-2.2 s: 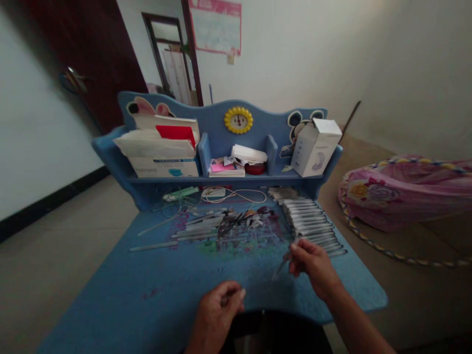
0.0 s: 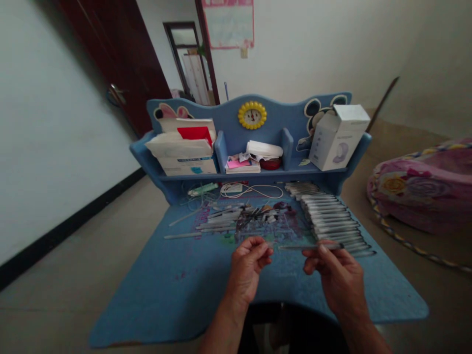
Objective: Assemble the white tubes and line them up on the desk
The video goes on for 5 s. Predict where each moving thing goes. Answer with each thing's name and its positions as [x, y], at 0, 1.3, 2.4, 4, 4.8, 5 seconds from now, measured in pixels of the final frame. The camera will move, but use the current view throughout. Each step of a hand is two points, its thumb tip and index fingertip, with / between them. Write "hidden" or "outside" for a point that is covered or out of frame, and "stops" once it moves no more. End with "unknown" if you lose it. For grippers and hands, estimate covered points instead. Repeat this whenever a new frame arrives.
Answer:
white pen tube: [310, 247] [302, 256] [333, 221] hidden hidden hidden
small clear pen tip: [271, 245] [276, 260] hidden hidden hidden hidden
left hand: [268, 245]/[263, 242] [275, 259]/[276, 261] [270, 261]/[272, 258] [265, 216]/[268, 215] [225, 217]/[229, 217] [224, 224]/[229, 221]
right hand: [321, 247]/[319, 246] [308, 254]/[305, 253] [332, 213]/[337, 219] [286, 266]/[286, 276] [287, 269]/[286, 276] [287, 270]/[286, 278]

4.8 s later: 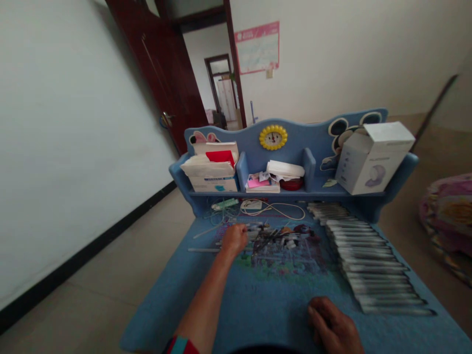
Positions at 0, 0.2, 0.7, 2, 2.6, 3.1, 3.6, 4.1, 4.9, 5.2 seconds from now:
white pen tube: hidden hidden hidden [206, 287] [203, 296] [206, 302] [207, 291] [213, 292] [221, 283] [231, 277]
thin ink refill: hidden hidden hidden hidden hidden hidden [239, 298] [242, 299] [225, 285] hidden
left hand: [245, 235]/[249, 235] [243, 242]/[248, 239] [253, 243]/[250, 241] [201, 262]/[205, 260] [201, 278]/[205, 272] [197, 280]/[200, 280] [194, 280]/[193, 284] [199, 281]/[198, 284] [214, 284]/[209, 285] [217, 285]/[215, 281]
right hand: [309, 309]/[308, 317] [308, 311]/[307, 319] [307, 311]/[307, 318] [266, 267]/[267, 272] [274, 245]/[271, 245] [270, 247]/[270, 248] [253, 303]/[254, 311] [256, 307]/[257, 312] [230, 307]/[225, 305] [230, 300]/[239, 285]

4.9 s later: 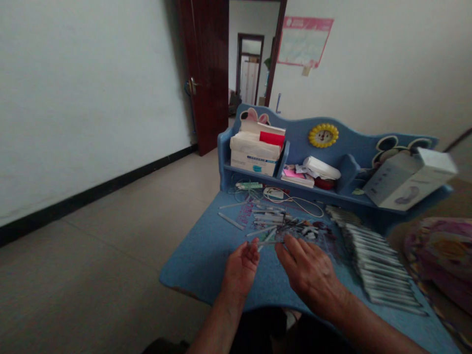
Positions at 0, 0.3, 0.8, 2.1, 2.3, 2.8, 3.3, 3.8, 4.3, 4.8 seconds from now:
white pen tube: [265, 243] [268, 242] [282, 266] [281, 255] [281, 255] [293, 271] [299, 273] [301, 276] [304, 287] [308, 281]
small black end plug: hidden hidden hidden hidden [291, 242] [304, 254] [312, 261] [315, 266] hidden hidden
left hand: [249, 245]/[249, 244] [253, 246]/[255, 242] [277, 273]/[281, 271] [283, 264]/[284, 264] [282, 263]/[285, 263] [293, 276]/[298, 282] [298, 280]/[299, 289] [300, 284]/[301, 290] [300, 295]/[304, 296] [301, 290]/[303, 293]
right hand: [286, 260]/[277, 258] [279, 257]/[280, 249] [286, 258]/[288, 262] [300, 229]/[297, 230] [293, 241]/[294, 243] [303, 258]/[305, 255] [316, 268]/[312, 263] [315, 269]/[312, 269] [317, 272]/[326, 296] [318, 278]/[318, 282]

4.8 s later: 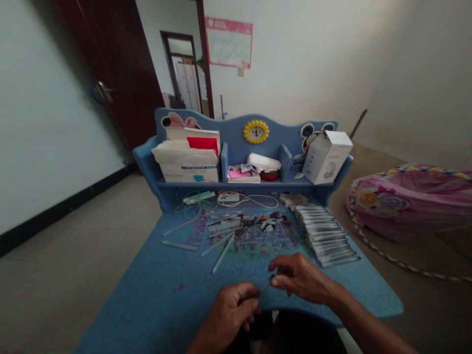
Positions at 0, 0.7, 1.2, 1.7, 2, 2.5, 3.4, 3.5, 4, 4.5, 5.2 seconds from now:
white pen tube: [263, 289] [264, 295] [267, 295] [272, 287] [279, 290] [253, 282] [234, 282] [235, 282] [238, 288] [231, 258] [246, 255]
small black end plug: hidden hidden hidden hidden hidden [243, 251] [215, 259] [216, 259] [221, 262] [207, 241] [223, 234]
small clear pen tip: hidden hidden hidden hidden hidden hidden hidden hidden hidden [267, 259] [267, 272]
left hand: [257, 304]/[261, 305] [259, 308]/[264, 309] [262, 308]/[266, 311] [269, 297]/[277, 296] [277, 301]/[282, 300] [257, 274]/[253, 272] [237, 277]/[233, 274] [238, 276]/[234, 274] [242, 279]/[238, 278] [230, 252]/[226, 250] [246, 247]/[240, 245]
right hand: [269, 282]/[272, 286] [273, 277]/[281, 291] [275, 279]/[284, 292] [280, 270]/[288, 286] [286, 267]/[293, 288] unknown

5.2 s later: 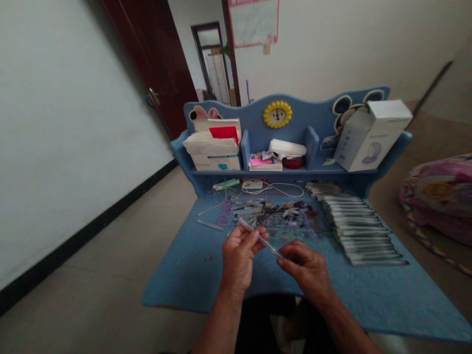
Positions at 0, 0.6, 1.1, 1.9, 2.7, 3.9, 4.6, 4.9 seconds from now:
white pen tube: [260, 238] [259, 242] [262, 247] [264, 250] [282, 256] hidden hidden hidden
small black end plug: [238, 217] [237, 222] [241, 225] [241, 229] [274, 224] hidden hidden hidden
small clear pen tip: [280, 257] [279, 260] [280, 264] [286, 268] hidden hidden hidden hidden
left hand: [259, 231]/[254, 229] [259, 235]/[254, 235] [263, 242]/[261, 242] [272, 250]/[268, 253] [289, 256]/[284, 263] [266, 251]/[265, 254] [260, 211]/[259, 213] [258, 202]/[255, 199]
right hand: [279, 261]/[280, 261] [276, 264]/[277, 260] [278, 265]/[280, 267] [283, 269]/[287, 274] [299, 270]/[296, 260] unknown

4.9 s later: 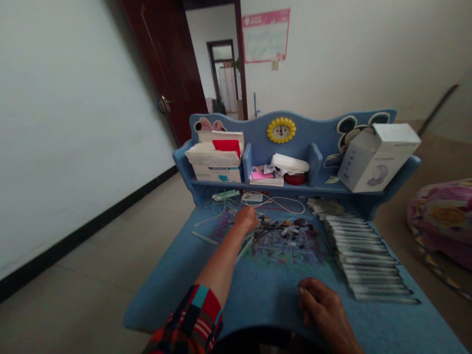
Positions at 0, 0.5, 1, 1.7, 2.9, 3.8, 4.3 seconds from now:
white pen tube: hidden hidden hidden [255, 243] [257, 288] [246, 306] [251, 317]
small black end plug: hidden hidden hidden hidden hidden [296, 251] [264, 284]
left hand: [258, 218]/[255, 213] [252, 226]/[251, 223] [245, 230]/[250, 229] [258, 251]/[260, 250] [258, 300]/[261, 300] [249, 311]/[252, 309] [256, 323]/[256, 325]
right hand: [299, 287]/[298, 295] [273, 245]/[272, 251] unknown

